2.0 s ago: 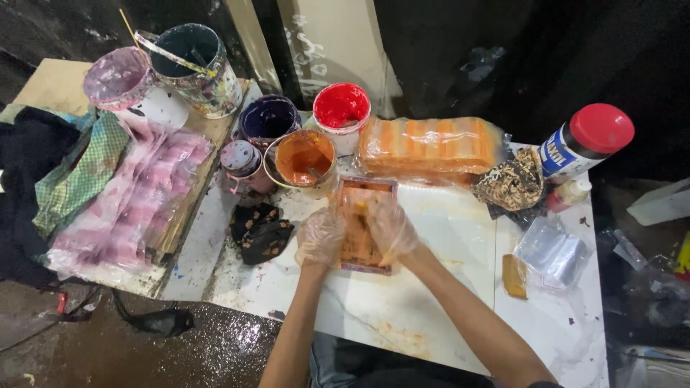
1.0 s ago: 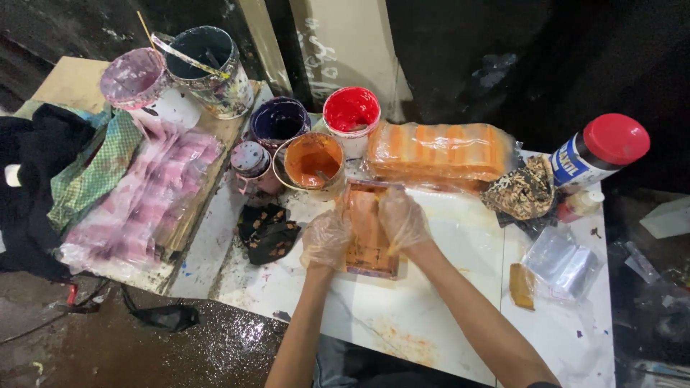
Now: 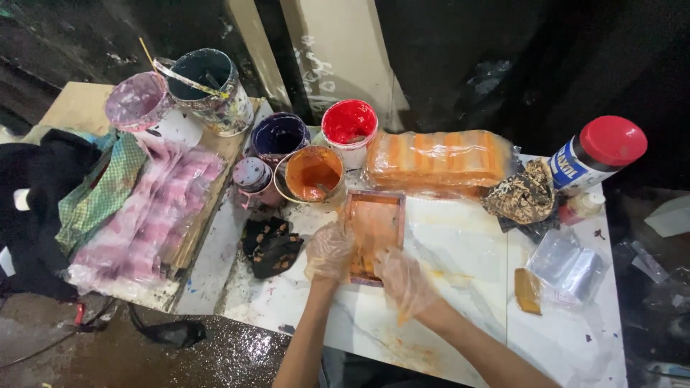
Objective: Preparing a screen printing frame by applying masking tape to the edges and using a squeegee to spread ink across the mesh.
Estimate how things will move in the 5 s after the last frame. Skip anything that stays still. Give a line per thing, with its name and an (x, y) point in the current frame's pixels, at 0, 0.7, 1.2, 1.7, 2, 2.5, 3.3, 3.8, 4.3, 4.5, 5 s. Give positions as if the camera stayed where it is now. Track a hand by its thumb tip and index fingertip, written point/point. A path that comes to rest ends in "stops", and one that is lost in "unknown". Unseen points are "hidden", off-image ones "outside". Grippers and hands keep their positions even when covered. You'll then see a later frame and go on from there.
small yellow squeegee: (370, 264) (363, 254) (357, 209) (370, 264) (381, 203) (361, 249) (373, 267) (370, 235) (369, 211) (368, 208) (365, 260)
right hand: (367, 237)/(364, 244) (371, 268)/(373, 269) (371, 213)/(368, 216) (385, 267)/(387, 271) (386, 212)/(387, 213) (355, 249)/(369, 256) (373, 265)/(380, 273) (376, 241)/(381, 246) (376, 215)/(382, 220) (372, 213)/(376, 215) (370, 261)/(375, 272)

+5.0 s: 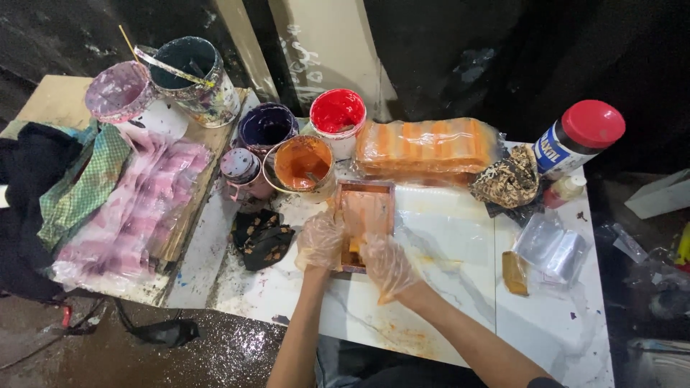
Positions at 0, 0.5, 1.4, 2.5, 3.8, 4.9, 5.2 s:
small wooden screen printing frame with orange ink: (364, 226) (364, 229) (365, 227) (368, 228) (420, 188) (388, 227) (389, 228)
small yellow squeegee: (357, 247) (371, 199) (399, 192) stops
left hand: (338, 216)/(334, 219) (338, 218)/(332, 222) (347, 214)/(335, 215) (346, 218)/(335, 215) (396, 176)/(384, 157) (359, 208)/(343, 204) (358, 208)/(344, 203)
right hand: (362, 248)/(367, 258) (371, 203)/(372, 205) (409, 187)/(410, 166) (414, 190)/(406, 166) (437, 188)/(456, 172) (415, 227)/(418, 237) (415, 227)/(418, 237)

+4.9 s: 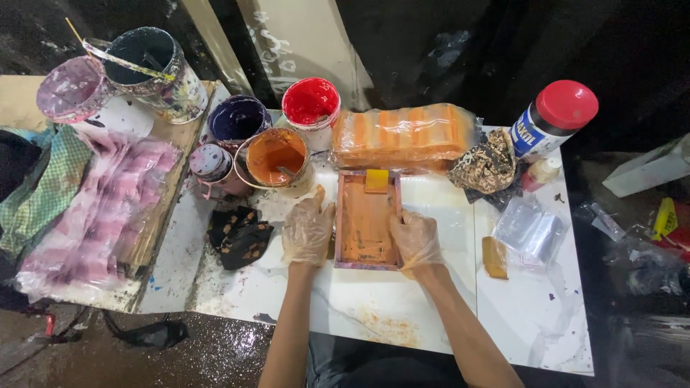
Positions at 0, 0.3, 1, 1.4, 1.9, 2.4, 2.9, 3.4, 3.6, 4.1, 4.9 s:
small yellow squeegee: (376, 181) (376, 181) (376, 181) (376, 181) (376, 181) (376, 184) (377, 186) (360, 228) (358, 199) (363, 236) (362, 235)
left hand: (336, 202)/(321, 198) (335, 202)/(322, 198) (334, 203)/(323, 194) (333, 205)/(323, 194) (332, 205)/(322, 196) (340, 198)/(335, 193) (347, 203)/(342, 202) (348, 204)/(342, 201) (345, 204)/(341, 201) (344, 206)/(342, 199) (342, 205)/(343, 187)
right hand: (394, 219)/(398, 228) (395, 219)/(399, 229) (395, 220)/(397, 230) (392, 218)/(396, 229) (390, 217)/(396, 226) (387, 181)/(385, 172) (381, 192)/(382, 186) (365, 231)/(369, 234) (359, 209)/(359, 205) (376, 240)/(375, 247) (368, 247)/(370, 248)

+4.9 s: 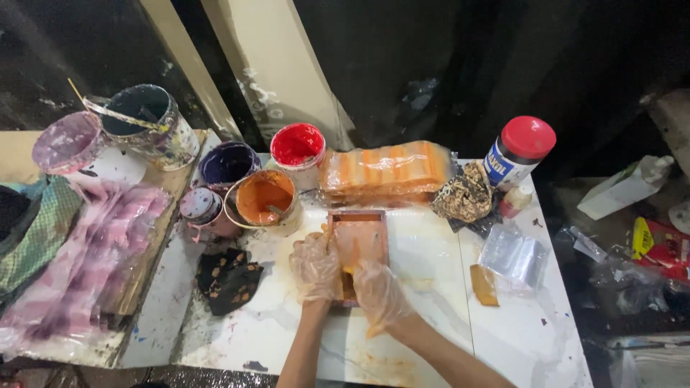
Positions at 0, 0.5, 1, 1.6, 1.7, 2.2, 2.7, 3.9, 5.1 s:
small yellow squeegee: (351, 269) (345, 239) (361, 249) (351, 270) (349, 271) (344, 241) (360, 248) (343, 234) (349, 268)
left hand: (330, 240)/(330, 222) (327, 240)/(328, 218) (331, 241)/(330, 235) (329, 238)/(332, 226) (330, 237)/(332, 217) (328, 238)/(329, 216) (333, 241)/(330, 233) (331, 243)/(328, 236) (330, 238)/(329, 221)
right hand: (358, 282)/(360, 283) (351, 233)/(340, 236) (367, 252)/(372, 242) (359, 276)/(360, 279) (361, 277)/(361, 284) (351, 239)/(347, 233) (349, 254)/(352, 250) (351, 234)/(351, 241) (357, 276)/(352, 277)

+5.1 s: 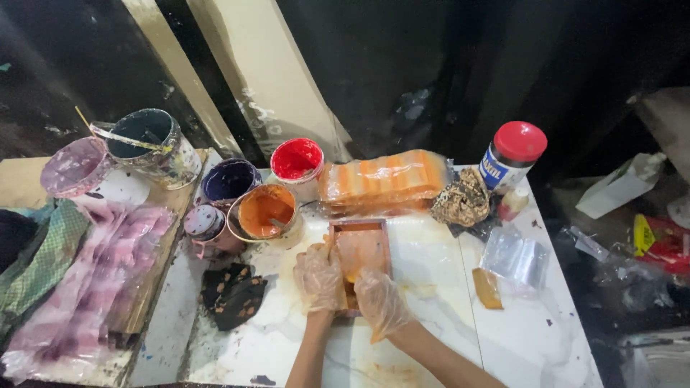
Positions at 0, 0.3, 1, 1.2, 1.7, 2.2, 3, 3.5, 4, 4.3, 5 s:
small wooden screen printing frame with orange ink: (361, 267) (361, 266) (361, 264) (360, 266) (362, 264) (360, 265) (360, 265) (361, 266) (359, 268) (359, 266) (426, 249)
small yellow squeegee: (354, 277) (352, 256) (359, 288) (359, 278) (356, 228) (356, 296) (360, 224) (390, 221) stops
left hand: (333, 247)/(332, 231) (335, 250)/(332, 245) (336, 250)/(331, 246) (336, 250)/(331, 245) (335, 249)/(332, 246) (329, 250)/(330, 231) (334, 249)/(330, 244) (317, 248)/(316, 235) (307, 254)/(299, 245) (325, 260)/(313, 245) (320, 256)/(312, 245)
right hand: (362, 285)/(357, 286) (362, 262)/(360, 254) (366, 284)/(376, 297) (372, 278)/(373, 281) (361, 235)/(363, 236) (367, 301)/(363, 298) (368, 234)/(371, 222) (376, 269)/(386, 255) (384, 276)/(387, 267) (384, 275)/(387, 269) (456, 264)/(459, 253)

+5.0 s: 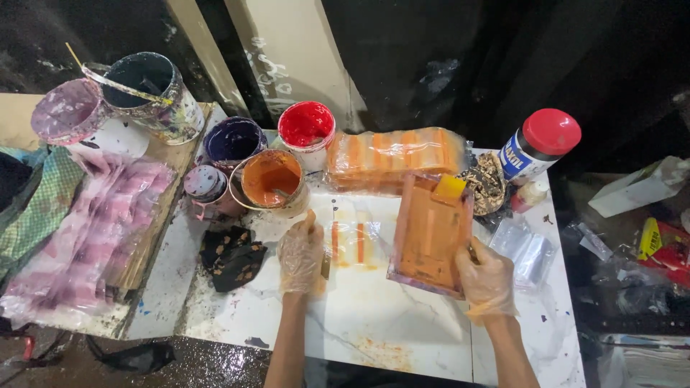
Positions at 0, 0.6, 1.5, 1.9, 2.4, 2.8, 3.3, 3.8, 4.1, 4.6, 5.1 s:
small wooden screen printing frame with orange ink: (432, 234) (394, 246) stops
small yellow squeegee: (450, 189) (450, 189) (450, 189) (450, 189) (450, 189) (397, 202) (404, 208) (403, 206) (404, 207) (400, 212) (396, 226)
left hand: (322, 228)/(315, 215) (323, 227)/(314, 216) (322, 225)/(315, 216) (323, 227)/(316, 218) (335, 233)/(332, 223) (365, 245)/(362, 239) stops
right hand: (461, 252)/(465, 241) (424, 257)/(427, 244) (416, 255)/(419, 252) (417, 256)/(419, 245) (420, 226)/(424, 216) (407, 201)/(404, 198) (406, 213)/(406, 211) (406, 210)/(406, 207) (404, 211)/(406, 209) (407, 216)/(403, 215) (395, 233)/(397, 235)

